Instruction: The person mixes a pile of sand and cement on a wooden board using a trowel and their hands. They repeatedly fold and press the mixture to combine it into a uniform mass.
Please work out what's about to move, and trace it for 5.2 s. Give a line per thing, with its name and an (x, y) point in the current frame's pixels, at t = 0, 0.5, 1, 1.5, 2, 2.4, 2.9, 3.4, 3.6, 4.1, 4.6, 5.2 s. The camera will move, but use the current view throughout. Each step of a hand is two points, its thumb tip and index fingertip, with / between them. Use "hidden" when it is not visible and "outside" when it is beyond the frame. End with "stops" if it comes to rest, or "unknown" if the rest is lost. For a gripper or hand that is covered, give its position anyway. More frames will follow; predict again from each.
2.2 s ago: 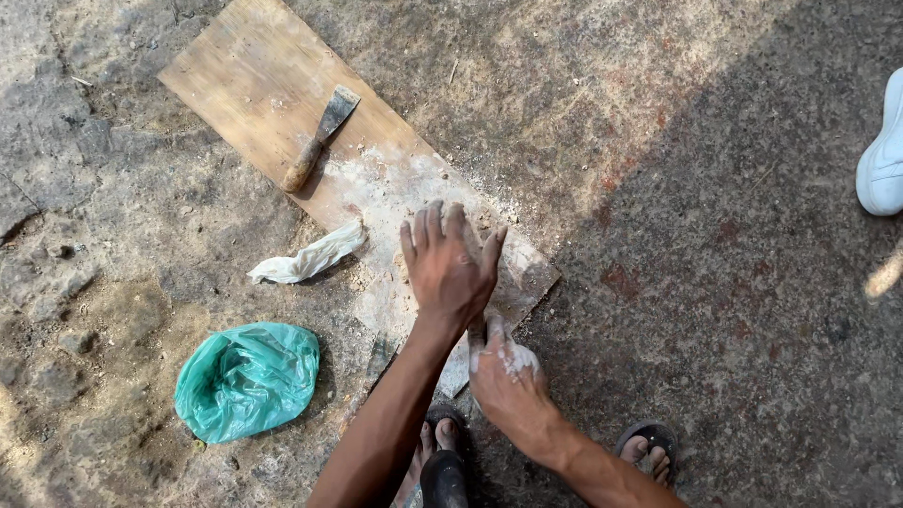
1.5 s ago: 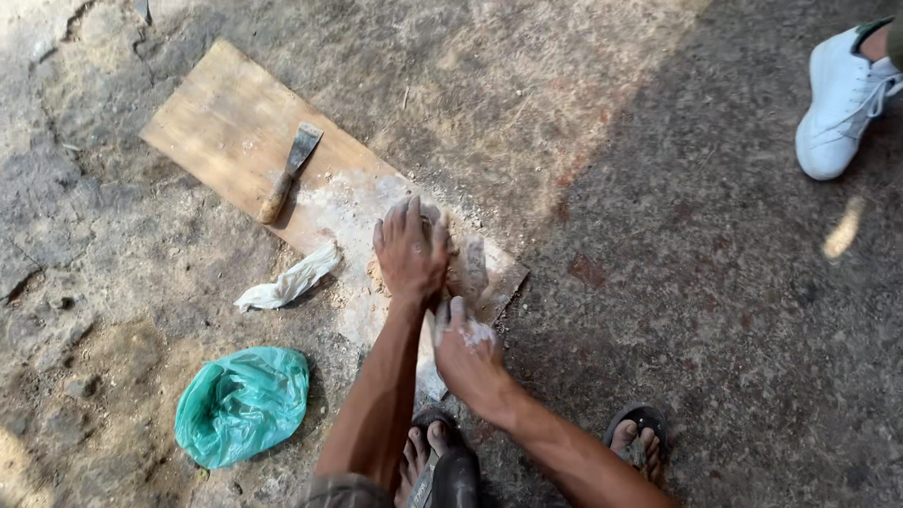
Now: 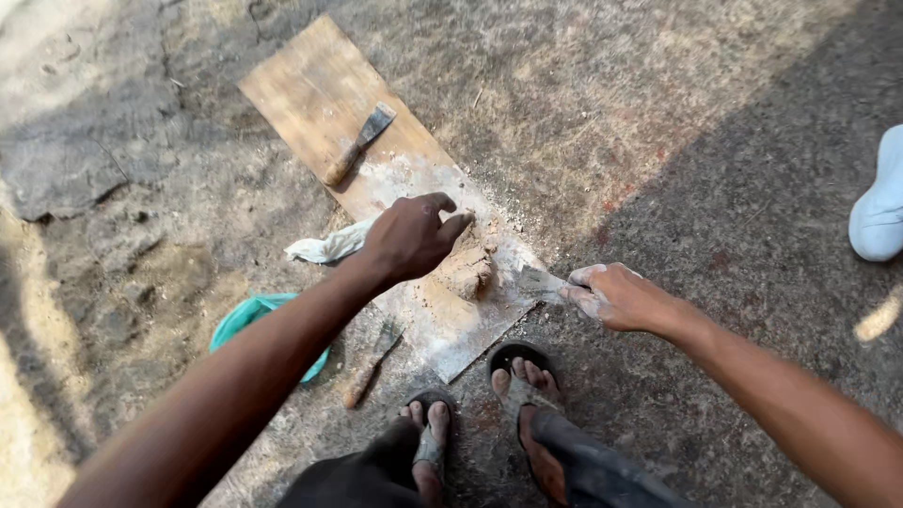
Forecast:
metal putty knife coated in paste: (560, 291) (566, 310) (536, 255) (486, 236) (509, 288) (495, 270) (495, 186) (465, 222) (472, 228) (530, 301) (524, 247) (508, 224)
lump of tan cement mixture: (463, 268) (463, 268) (451, 249) (460, 246) (461, 291) (461, 282) (467, 261) (458, 258) (464, 262) (484, 287) (472, 294) (443, 298)
left hand: (464, 220)/(453, 213) (443, 282)/(411, 252) (454, 260)/(409, 250) (448, 227)/(436, 216) (463, 256)/(446, 250) (476, 251)/(439, 236) (464, 211)/(436, 193) (436, 249)/(419, 236) (438, 255)/(434, 238) (496, 267)/(482, 251) (504, 275)/(450, 260) (451, 308)/(423, 287)
right hand: (581, 302)/(599, 315) (564, 313)/(574, 327) (551, 253)/(568, 270) (456, 223)/(495, 232) (530, 310)/(502, 297) (514, 298)/(502, 285) (502, 173)/(523, 183) (460, 213)/(476, 205) (485, 234)/(500, 214) (549, 332)/(529, 313) (556, 251)/(528, 242) (508, 218)/(515, 221)

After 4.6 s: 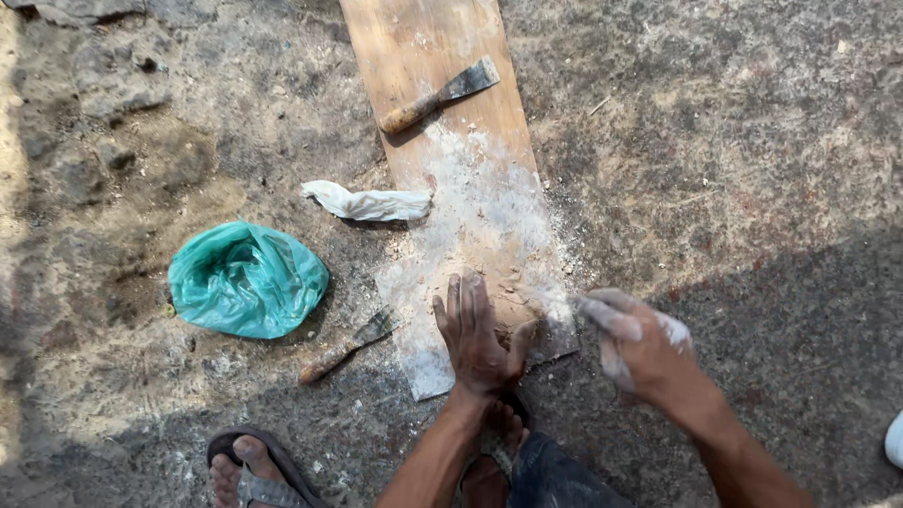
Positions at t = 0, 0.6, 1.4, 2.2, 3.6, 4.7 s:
metal putty knife coated in paste: (567, 303) (557, 262) (525, 332) (540, 315) (549, 342) (490, 337)
lump of tan cement mixture: (487, 327) (454, 324) (459, 314) (451, 303) (460, 334) (456, 354)
left hand: (531, 325)/(479, 280) (459, 340)/(438, 300) (435, 310)/(412, 284) (496, 275)/(467, 235) (448, 338)/(419, 310) (423, 391)/(434, 333)
right hand: (600, 327)/(574, 300) (561, 257)/(566, 261) (543, 360)/(529, 335) (542, 340)/(531, 298) (562, 350)/(566, 370) (493, 347)/(479, 321)

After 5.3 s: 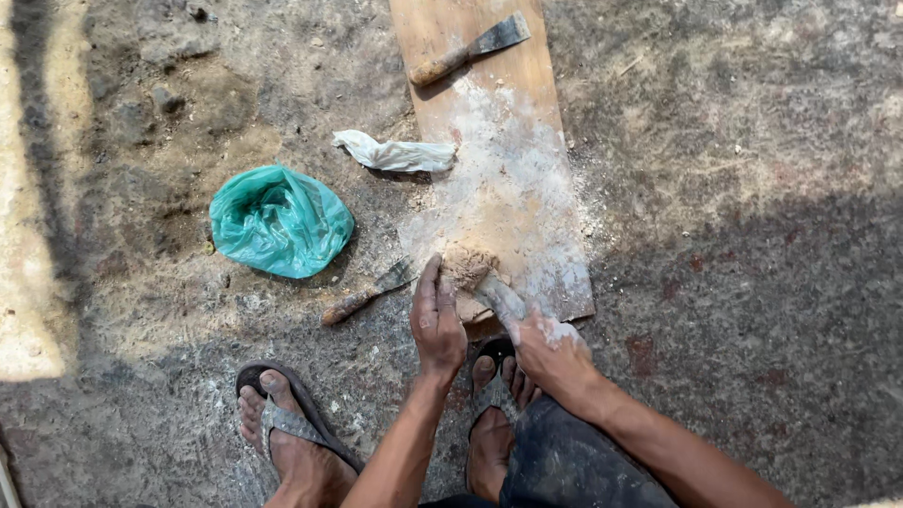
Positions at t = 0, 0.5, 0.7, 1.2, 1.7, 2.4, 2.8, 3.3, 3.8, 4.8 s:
metal putty knife coated in paste: (505, 303) (514, 307) (516, 291) (518, 295) (567, 292) (577, 302) (538, 319) (523, 313) (544, 335) (562, 297)
lump of tan cement mixture: (467, 279) (482, 285) (483, 279) (494, 284) (490, 278) (495, 271) (498, 276) (492, 261) (502, 287) (498, 271)
left hand: (442, 282)/(440, 258) (450, 293)/(451, 265) (459, 288)/(454, 258) (465, 298)/(456, 264) (526, 262)/(512, 230) (458, 202)/(455, 176) (486, 253)/(462, 241) (515, 231)/(491, 228) (542, 277)/(533, 242) (517, 234)/(490, 197)
right hand: (555, 367)/(505, 320) (547, 366)/(528, 344) (538, 326)/(530, 319) (523, 297)/(528, 277) (588, 315)/(576, 301) (571, 309)/(561, 296) (547, 333)/(535, 338) (529, 320)/(520, 311) (539, 330)/(523, 317) (568, 298)/(561, 318)

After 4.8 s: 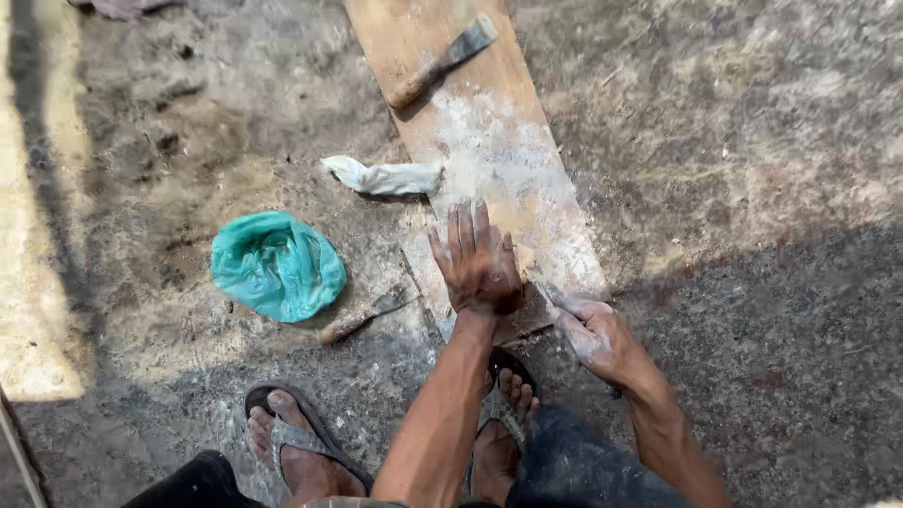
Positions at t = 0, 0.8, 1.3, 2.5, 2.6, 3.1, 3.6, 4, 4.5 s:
metal putty knife coated in paste: (556, 303) (583, 300) (568, 303) (573, 291) (581, 292) (571, 339) (615, 204) (602, 213) (599, 260)
lump of tan cement mixture: (494, 275) (503, 258) (507, 262) (526, 256) (519, 255) (519, 255) (519, 255) (515, 244) (446, 304)
left hand: (511, 241)/(482, 204) (569, 198)/(535, 155) (509, 307)/(488, 243) (546, 230)/(520, 168) (480, 250)/(442, 207) (491, 310)/(448, 279) (550, 291)/(529, 207) (541, 272)/(498, 203) (477, 345)/(451, 266)
right hand: (561, 305)/(555, 323) (586, 323)/(591, 297) (574, 320)/(571, 303) (581, 318)/(577, 304) (590, 326)/(589, 311) (585, 359)/(590, 337) (624, 210)/(618, 221) (607, 211)/(597, 227) (619, 265)/(631, 282)

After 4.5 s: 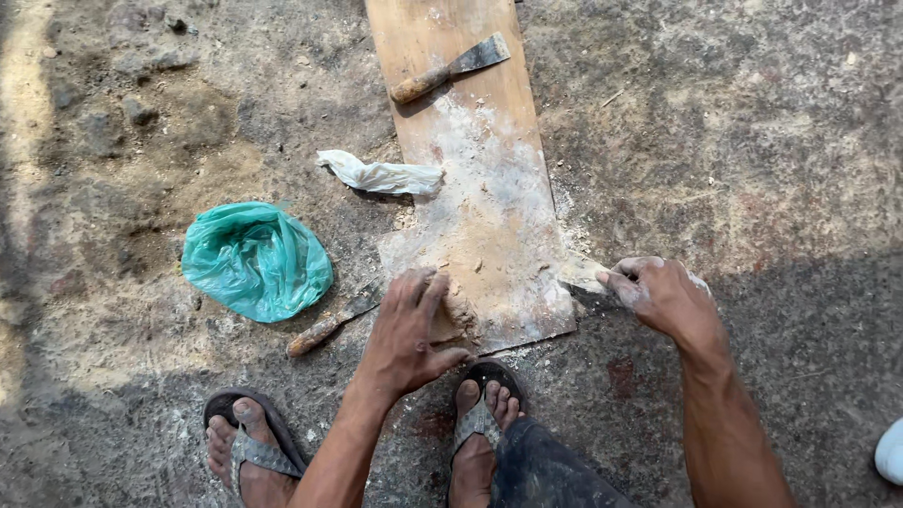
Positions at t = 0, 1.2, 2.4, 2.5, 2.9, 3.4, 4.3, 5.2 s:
metal putty knife coated in paste: (593, 278) (479, 307) (532, 316) (535, 319) (549, 321) (525, 330) (542, 329) (542, 266)
lump of tan cement mixture: (440, 313) (440, 313) (439, 302) (443, 307) (451, 296) (465, 323) (455, 297) (475, 306)
left hand: (469, 357)/(447, 274) (436, 349)/(413, 297) (466, 341)/(451, 263) (463, 343)/(453, 273) (490, 293)/(468, 264) (494, 314)/(480, 274) (472, 304)/(460, 253) (492, 301)/(453, 247)
right hand: (613, 284)/(623, 302) (497, 329)/(485, 314) (546, 308)/(527, 298) (551, 315)/(534, 300) (556, 318)/(547, 297) (532, 313)/(517, 311) (549, 308)/(532, 322) (541, 279)/(540, 268)

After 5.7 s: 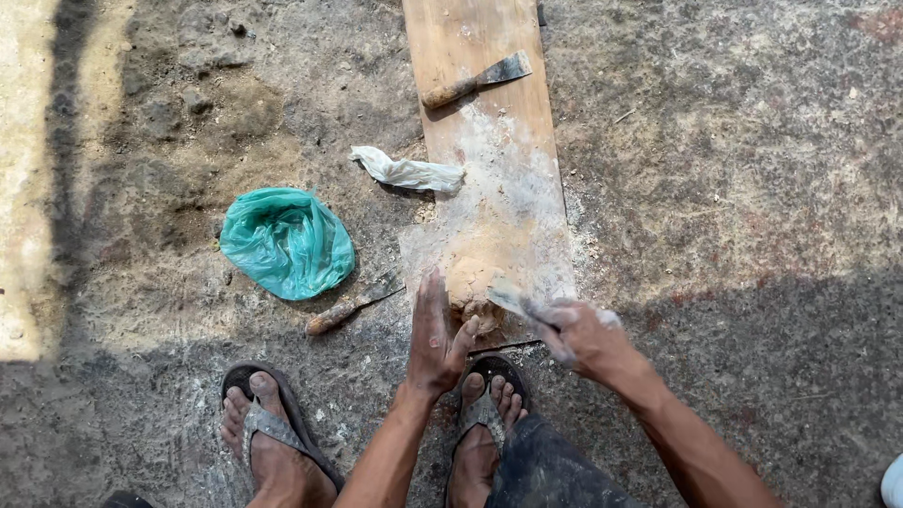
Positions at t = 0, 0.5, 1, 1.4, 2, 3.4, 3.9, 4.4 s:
metal putty knife coated in paste: (522, 306) (560, 299) (555, 337) (513, 341) (537, 295) (557, 303) (541, 296) (549, 287)
lump of tan cement mixture: (473, 294) (484, 286) (482, 284) (480, 285) (485, 270) (520, 284) (505, 275) (499, 275)
left hand: (476, 323)/(439, 275) (495, 253)/(466, 214) (476, 220)/(483, 208) (500, 288)/(461, 249) (520, 236)/(484, 209) (552, 247)/(531, 228) (529, 255)/(502, 228) (508, 226)/(479, 193)
right hand: (534, 327)/(534, 327) (567, 328)/(562, 313) (567, 329)/(555, 326) (523, 342)/(522, 364) (532, 299)/(524, 304) (548, 290)/(541, 310) (531, 302)/(550, 292) (548, 297)/(544, 293)

